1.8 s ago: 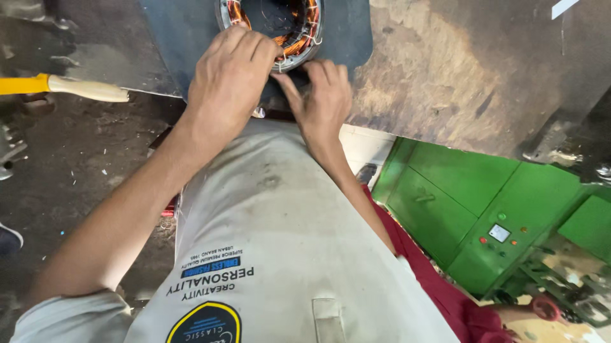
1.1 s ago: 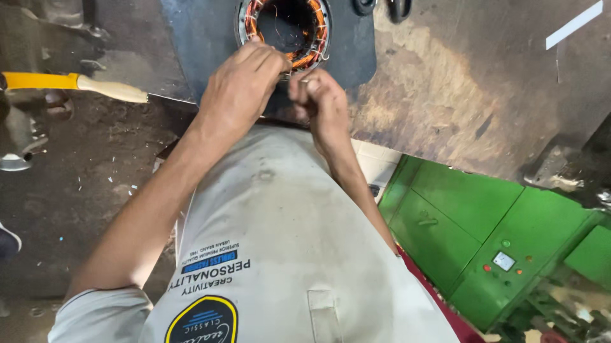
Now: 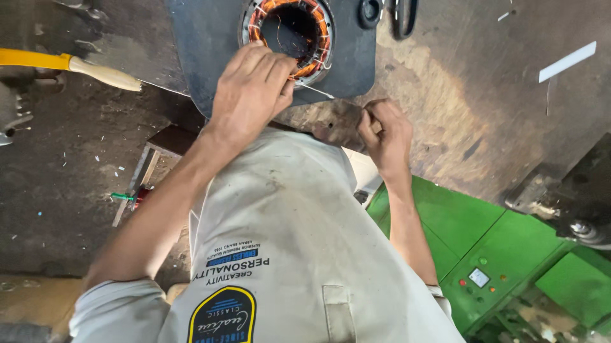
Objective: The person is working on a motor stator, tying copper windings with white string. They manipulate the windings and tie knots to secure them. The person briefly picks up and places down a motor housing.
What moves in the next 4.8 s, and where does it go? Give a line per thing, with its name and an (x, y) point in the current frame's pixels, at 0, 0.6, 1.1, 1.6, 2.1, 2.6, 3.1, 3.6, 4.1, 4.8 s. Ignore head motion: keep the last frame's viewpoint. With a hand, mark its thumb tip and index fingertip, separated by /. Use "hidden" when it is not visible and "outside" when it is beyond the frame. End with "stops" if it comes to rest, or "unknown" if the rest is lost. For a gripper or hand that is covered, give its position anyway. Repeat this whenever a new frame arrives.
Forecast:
motor stator with copper windings: (287, 36) (277, 43) (277, 38) (271, 25) (270, 24) (271, 33) (273, 32) (280, 35) (277, 26) (279, 32)
white tying string: (320, 91) (278, 92) (279, 92) (280, 76) (282, 85) (284, 93) (289, 51) hidden hidden hidden
left hand: (288, 82)/(290, 64) (270, 86)/(272, 69) (271, 84)/(275, 65) (264, 89)/(272, 74) (266, 83)/(277, 64) (269, 81)/(276, 63) (269, 86)/(272, 67) (271, 90)/(279, 71) (267, 73)/(277, 60) (271, 88)/(286, 57)
right hand: (368, 117)/(371, 117) (282, 101)/(301, 92) (304, 110)/(307, 91) (290, 85)/(292, 73) (291, 86)/(306, 61) (293, 107)/(296, 99) (317, 52)/(329, 37) (306, 59)/(288, 38) (293, 50)/(281, 42) (309, 73)/(307, 60)

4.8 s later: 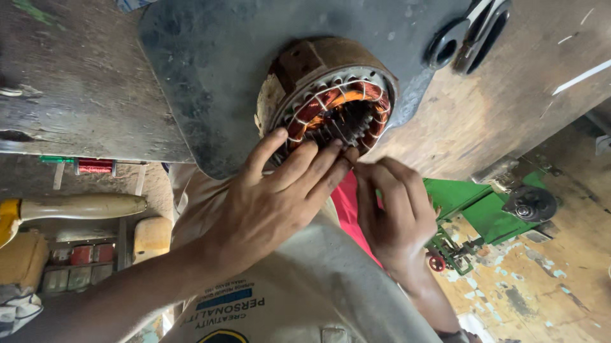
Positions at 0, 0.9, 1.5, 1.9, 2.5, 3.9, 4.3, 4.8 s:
motor stator with copper windings: (327, 101) (326, 96) (328, 96) (324, 110) (320, 111) (322, 118) (325, 122) (321, 117)
white tying string: hidden hidden hidden (376, 147) (367, 142) (330, 167) (392, 152) (364, 169)
left hand: (320, 186)/(341, 148) (317, 180)/(327, 159) (322, 174)/(326, 165) (316, 180)/(320, 170) (308, 174)/(314, 170) (311, 173)/(319, 171) stops
right hand: (368, 170)/(375, 168) (370, 156)/(345, 128) (351, 169)/(354, 146) (339, 189)/(355, 178) (344, 175)/(346, 170) (350, 174)/(344, 169) (364, 182)/(374, 180) (370, 174)/(382, 170)

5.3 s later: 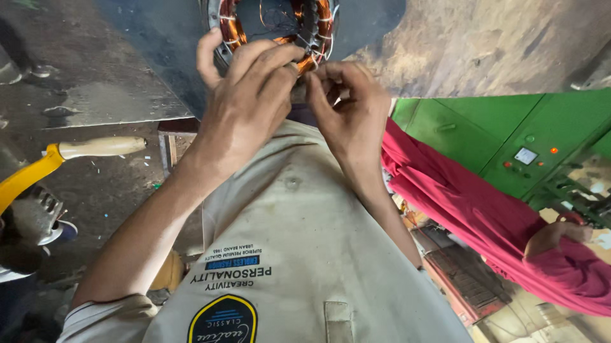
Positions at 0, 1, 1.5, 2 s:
white tying string: (316, 59) (308, 78) (315, 68) (316, 63)
right hand: (311, 83)/(318, 77) (324, 89)/(325, 77) (331, 73)/(334, 59) (309, 78)/(330, 57)

